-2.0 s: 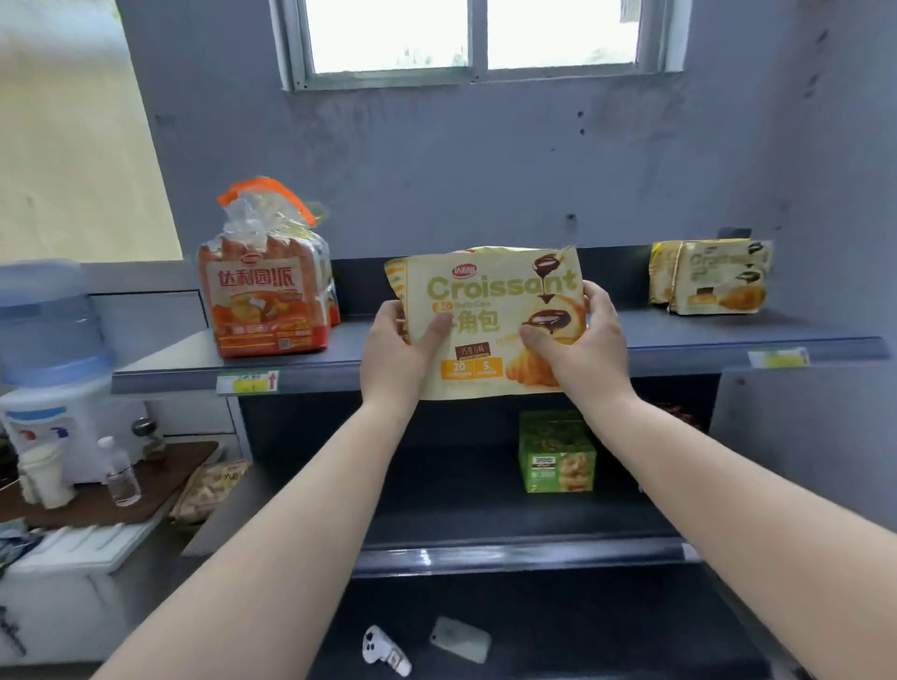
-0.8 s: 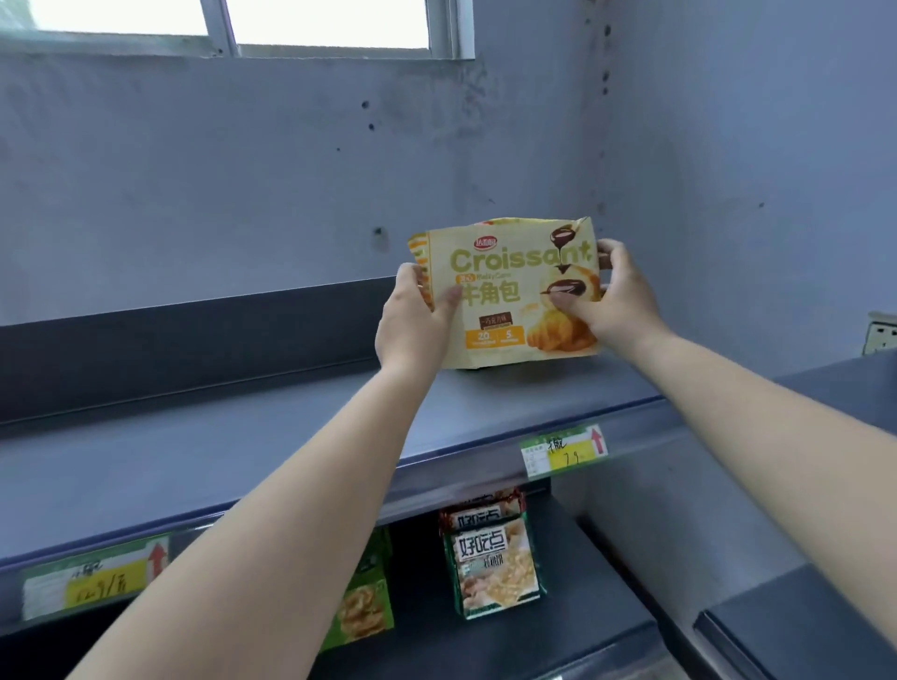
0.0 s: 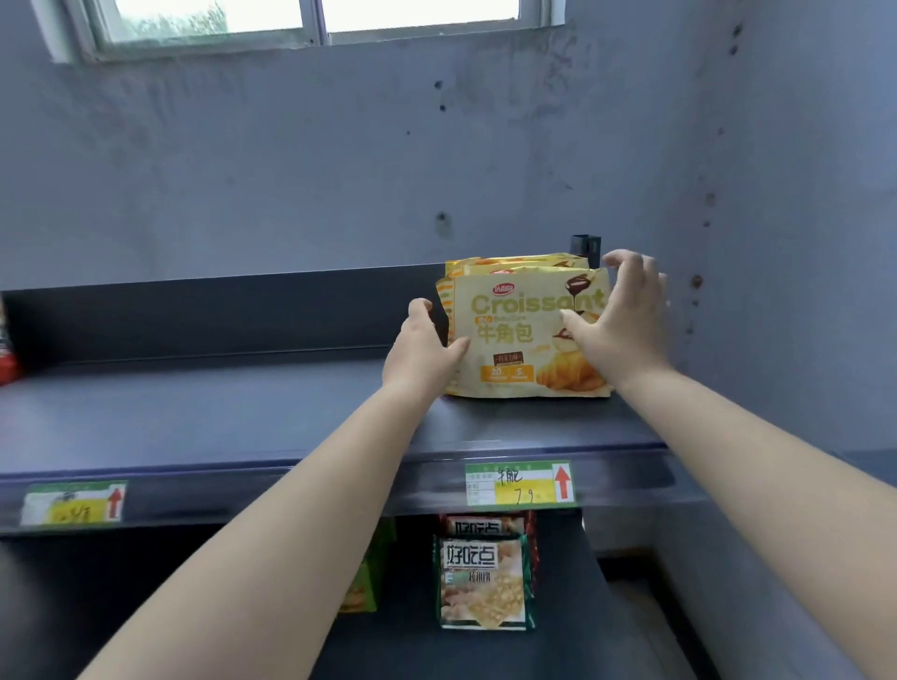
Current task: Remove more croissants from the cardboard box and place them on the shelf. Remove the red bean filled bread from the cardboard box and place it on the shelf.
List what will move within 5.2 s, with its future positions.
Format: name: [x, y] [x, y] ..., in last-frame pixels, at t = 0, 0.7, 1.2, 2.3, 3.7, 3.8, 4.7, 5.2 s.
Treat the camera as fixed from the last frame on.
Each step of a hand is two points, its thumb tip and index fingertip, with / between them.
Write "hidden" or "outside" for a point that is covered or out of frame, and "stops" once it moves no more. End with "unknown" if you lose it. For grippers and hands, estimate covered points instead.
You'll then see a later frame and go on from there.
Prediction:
left hand: [466, 331]/[429, 300] outside unknown
right hand: [564, 309]/[604, 264] outside unknown

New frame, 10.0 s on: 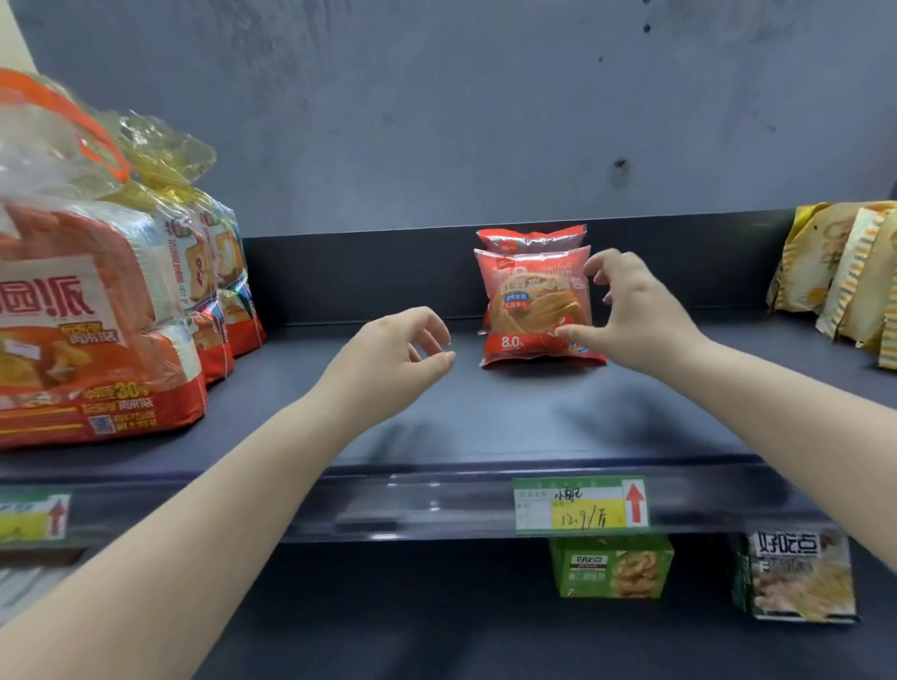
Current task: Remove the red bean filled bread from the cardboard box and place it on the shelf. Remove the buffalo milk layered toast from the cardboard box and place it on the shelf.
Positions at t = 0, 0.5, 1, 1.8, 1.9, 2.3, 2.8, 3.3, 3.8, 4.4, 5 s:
left hand: [452, 350]/[449, 345] [324, 525]/[316, 505] unknown
right hand: [556, 331]/[586, 276] [413, 512]/[417, 472] unknown

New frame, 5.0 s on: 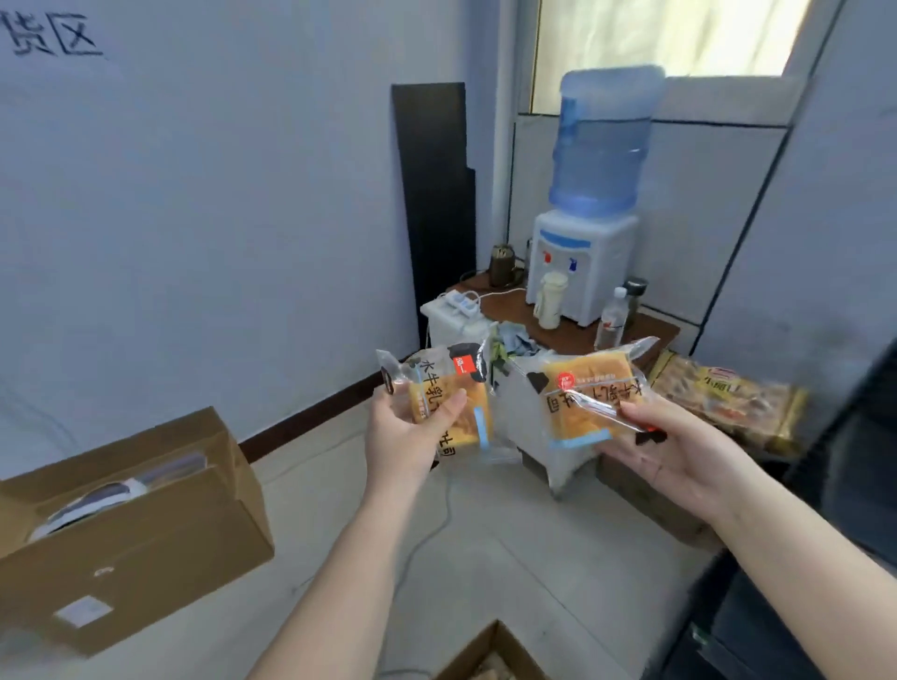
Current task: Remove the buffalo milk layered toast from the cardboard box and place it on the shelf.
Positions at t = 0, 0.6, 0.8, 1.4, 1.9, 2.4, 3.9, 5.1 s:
clear-wrapped buffalo milk toast: [446, 401] outside hidden hidden hidden hidden hidden hidden
clear-wrapped buffalo milk toast: [593, 395] outside hidden hidden hidden hidden hidden hidden
left hand: [466, 396]/[426, 387] outside unknown

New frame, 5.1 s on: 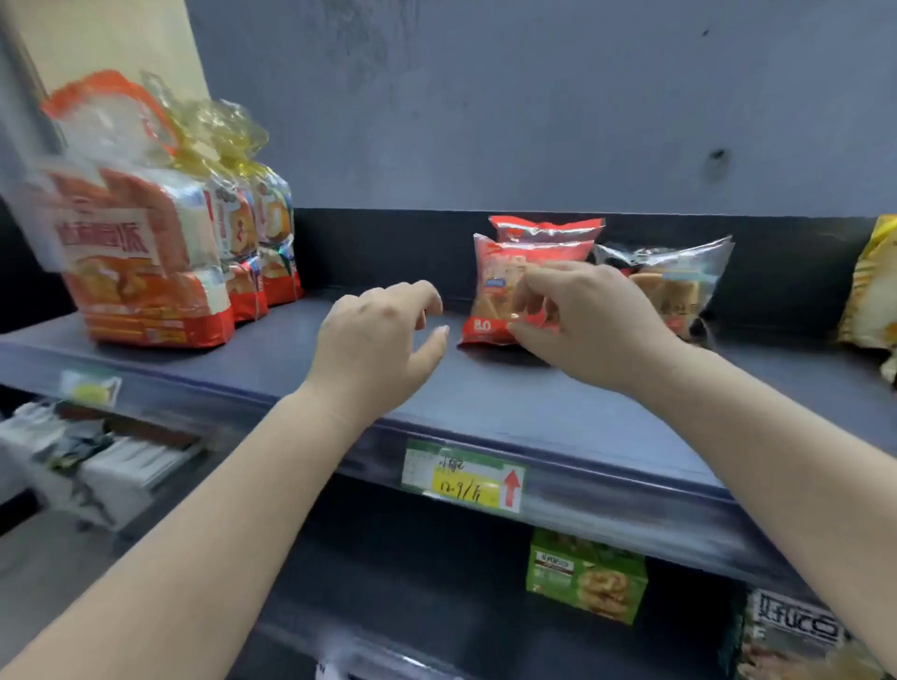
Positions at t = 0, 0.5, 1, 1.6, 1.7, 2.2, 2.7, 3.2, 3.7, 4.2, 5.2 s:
left hand: [451, 322]/[435, 309] outside outside outside outside outside outside outside outside outside outside
right hand: [512, 317]/[515, 307] outside outside outside outside outside outside outside outside outside outside

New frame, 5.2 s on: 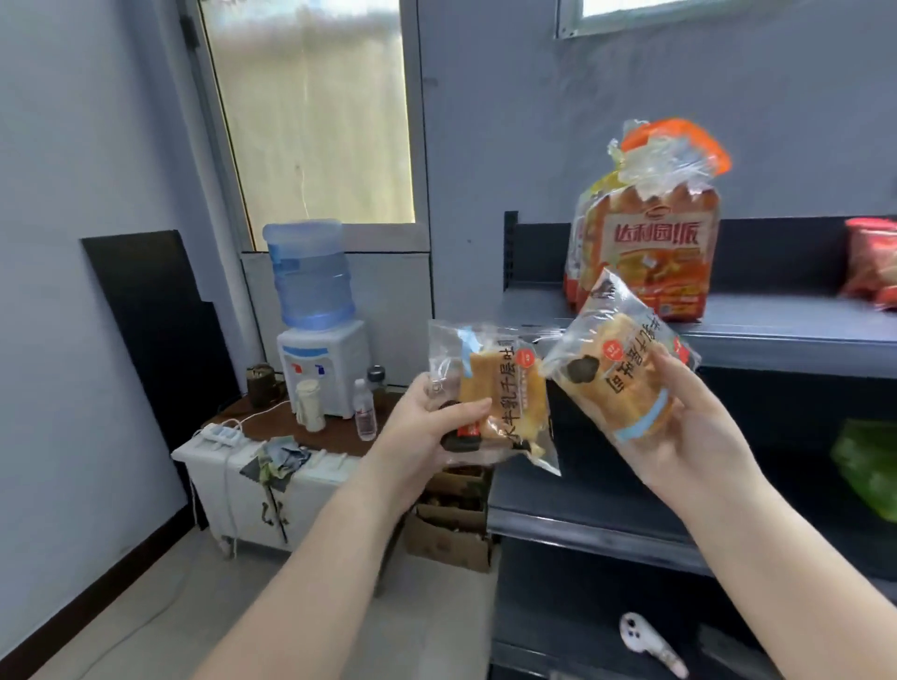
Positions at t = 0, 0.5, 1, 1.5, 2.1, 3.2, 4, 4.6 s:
clear-wrapped buffalo milk toast: [619, 365] outside outside outside outside outside outside hidden
clear-wrapped buffalo milk toast: [493, 393] [883, 390] outside outside outside outside outside hidden
left hand: [494, 406]/[485, 376] [892, 347]/[867, 323] outside outside outside outside outside [742, 490]/[706, 476]
right hand: [651, 347]/[603, 333] outside outside outside outside outside outside [814, 454]/[791, 436]

